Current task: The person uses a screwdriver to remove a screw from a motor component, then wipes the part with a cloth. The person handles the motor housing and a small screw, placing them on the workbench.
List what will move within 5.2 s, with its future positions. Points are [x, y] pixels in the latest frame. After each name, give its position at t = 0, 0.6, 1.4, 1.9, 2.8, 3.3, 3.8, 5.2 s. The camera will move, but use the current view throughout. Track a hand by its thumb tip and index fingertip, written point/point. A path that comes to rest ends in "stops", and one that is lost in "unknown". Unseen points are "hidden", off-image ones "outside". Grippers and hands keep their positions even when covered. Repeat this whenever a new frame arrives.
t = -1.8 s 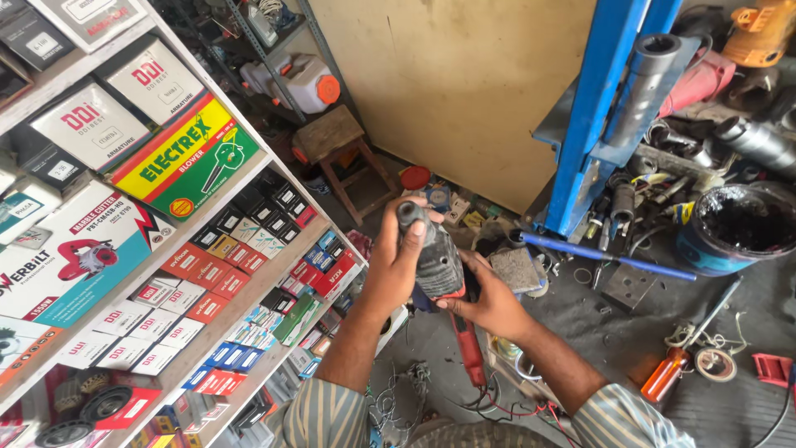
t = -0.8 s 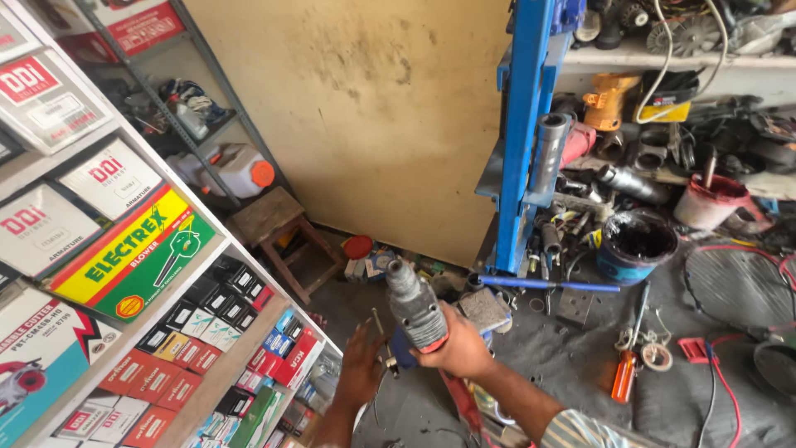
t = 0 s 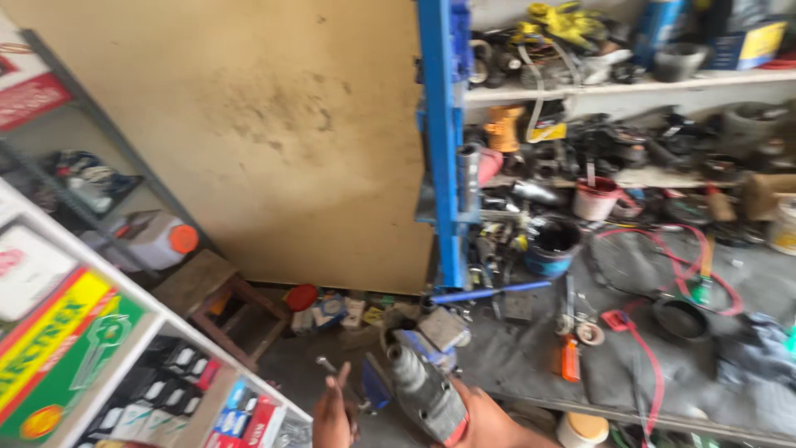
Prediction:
red rotary hammer motor body: [451, 431] outside outside outside outside outside outside outside
gray ribbed gear housing: [427, 393] outside outside outside outside outside outside outside
green-handled screwdriver with steel shaft: [791, 339] [791, 339] [791, 339] [774, 337] hidden hidden hidden outside
left hand: [353, 359]/[358, 340] outside/[628, 430] [741, 405]/[742, 371] [774, 359]/[747, 333] outside outside outside [785, 422]/[754, 361]
right hand: [432, 433]/[428, 372] outside/[664, 433] outside outside outside outside outside outside

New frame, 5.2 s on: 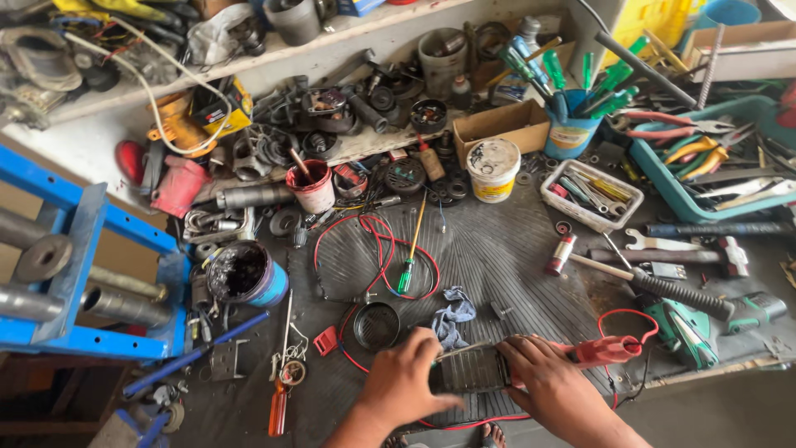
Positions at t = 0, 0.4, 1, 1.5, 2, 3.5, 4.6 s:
red rotary hammer motor body: [562, 357] [557, 358] [553, 361] [553, 357] [578, 356] [479, 424] outside
gray ribbed gear housing: [470, 370] [466, 368] [426, 372] [420, 375] [425, 374] [490, 275] hidden
green-handled screwdriver with steel shaft: [458, 352] [447, 346] [402, 355] [389, 362] [404, 349] [441, 278] hidden
hollow metal piston cylinder: hidden hidden hidden hidden [491, 356] [460, 423] outside
left hand: [459, 401]/[437, 348] [435, 392]/[431, 351] [397, 391]/[388, 360] [394, 393]/[383, 356] [424, 401]/[401, 343] outside/[441, 393] outside
right hand: [507, 394]/[501, 340] [511, 391]/[502, 339] [510, 392]/[502, 336] [509, 393]/[509, 337] [540, 382]/[549, 326] outside/[476, 387] outside

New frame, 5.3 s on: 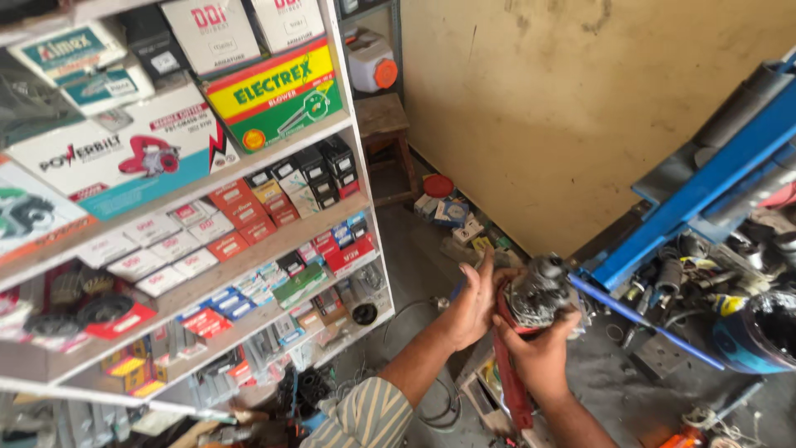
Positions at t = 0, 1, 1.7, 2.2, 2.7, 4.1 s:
red rotary hammer motor body: [530, 309] [521, 315] [515, 315] [514, 312] [509, 315] [509, 302]
steel vise handle: hidden [439, 262] [438, 338] [440, 345] [443, 331] [443, 249]
hollow metal piston cylinder: [549, 270] [548, 288] [542, 288] [538, 286] [531, 288] [535, 267]
left hand: [460, 260]/[500, 239] [439, 204]/[470, 233] [446, 385]/[463, 373] [445, 403]/[473, 386] [447, 374]/[449, 340] [481, 359]/[474, 352]
right hand: [494, 318]/[551, 292] [507, 350]/[539, 318] [501, 351]/[530, 321] [496, 348]/[525, 319] [488, 348]/[518, 320] [528, 322]/[541, 308]

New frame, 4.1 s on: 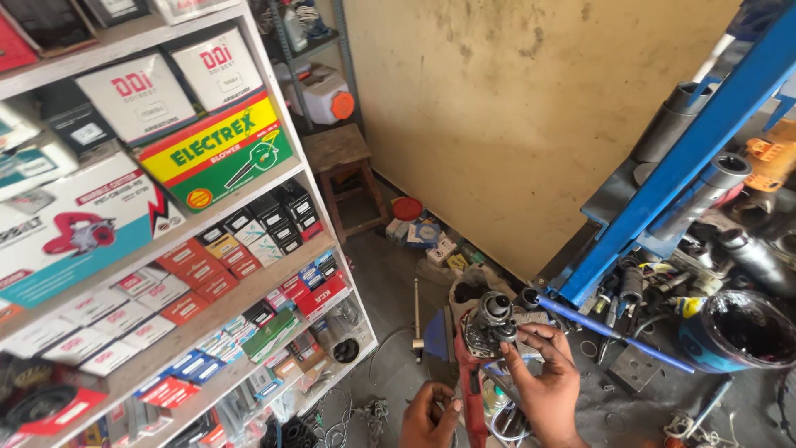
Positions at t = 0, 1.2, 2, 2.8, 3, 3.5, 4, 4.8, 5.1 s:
small splined metal shaft: hidden hidden hidden hidden hidden [533, 310] [525, 316] [486, 288] [488, 290]
round wobble bearing with pin: [505, 332] hidden hidden hidden hidden hidden [550, 337] [507, 346] [505, 348]
left hand: [464, 394]/[456, 387] [420, 375]/[418, 373] [437, 371]/[434, 361] [500, 323]/[509, 310] [498, 327]/[508, 308] [502, 329]/[517, 311] [524, 336]/[533, 306] [487, 305]/[484, 272] [488, 306]/[483, 273]
right hand: [505, 350]/[515, 334] [530, 347]/[542, 335] [529, 349]/[530, 337] [510, 356]/[538, 351] [518, 354]/[530, 333] [522, 345]/[532, 330] [537, 342]/[541, 326] [501, 359]/[515, 346] [502, 362]/[515, 354]

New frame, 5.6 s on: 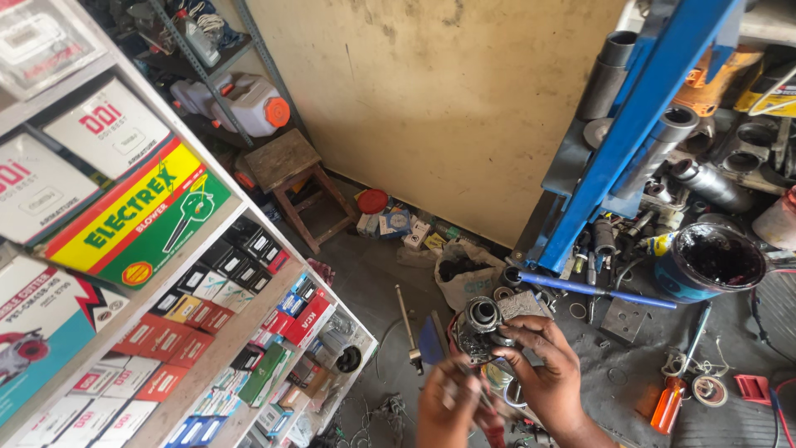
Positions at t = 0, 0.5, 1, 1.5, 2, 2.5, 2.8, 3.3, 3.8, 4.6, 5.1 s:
blue-gray cloth rag: hidden hidden hidden outside outside outside outside outside outside [636, 429] [522, 421]
small splined metal shaft: [479, 388] [503, 395] [514, 409] outside outside outside stops
round wobble bearing with pin: [500, 337] [506, 338] [530, 375] outside outside outside stops
left hand: [474, 377]/[467, 356] [485, 358]/[504, 359] [506, 366]/[520, 365] [588, 431]/[590, 432] outside outside outside outside outside [581, 374]/[605, 370] [470, 369]/[500, 414]
right hand: [498, 351]/[502, 329] [514, 357]/[513, 335] [528, 396]/[529, 375] outside outside outside outside outside outside outside/[658, 422] [537, 399]/[571, 348]

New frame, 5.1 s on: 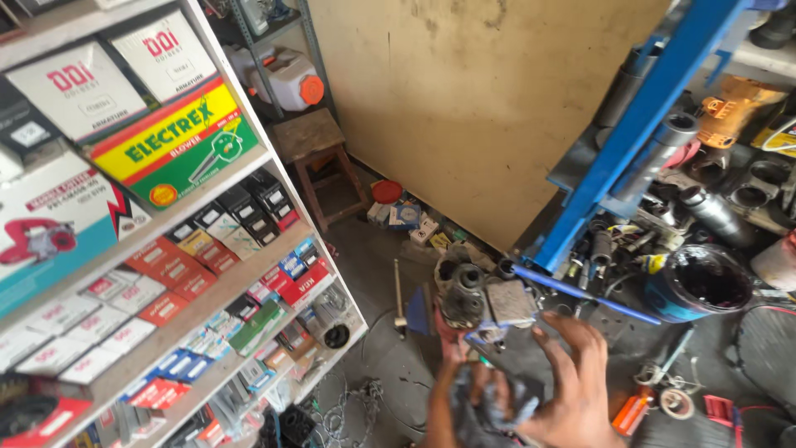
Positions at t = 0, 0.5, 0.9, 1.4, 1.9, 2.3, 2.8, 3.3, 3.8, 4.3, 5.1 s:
blue-gray cloth rag: [489, 401] [378, 379] [380, 376] [450, 385] outside outside outside outside outside outside outside
hollow metal piston cylinder: [468, 277] [471, 278] [478, 276] [567, 384] outside outside outside outside outside outside hidden
left hand: [449, 343]/[469, 390] [347, 341]/[368, 333] [356, 346]/[384, 336] [429, 351]/[457, 323] outside/[636, 439] outside outside outside outside outside outside
right hand: [506, 378]/[546, 331] [479, 294]/[492, 273] [498, 291]/[513, 268] [610, 395]/[596, 371] outside outside outside outside outside outside outside

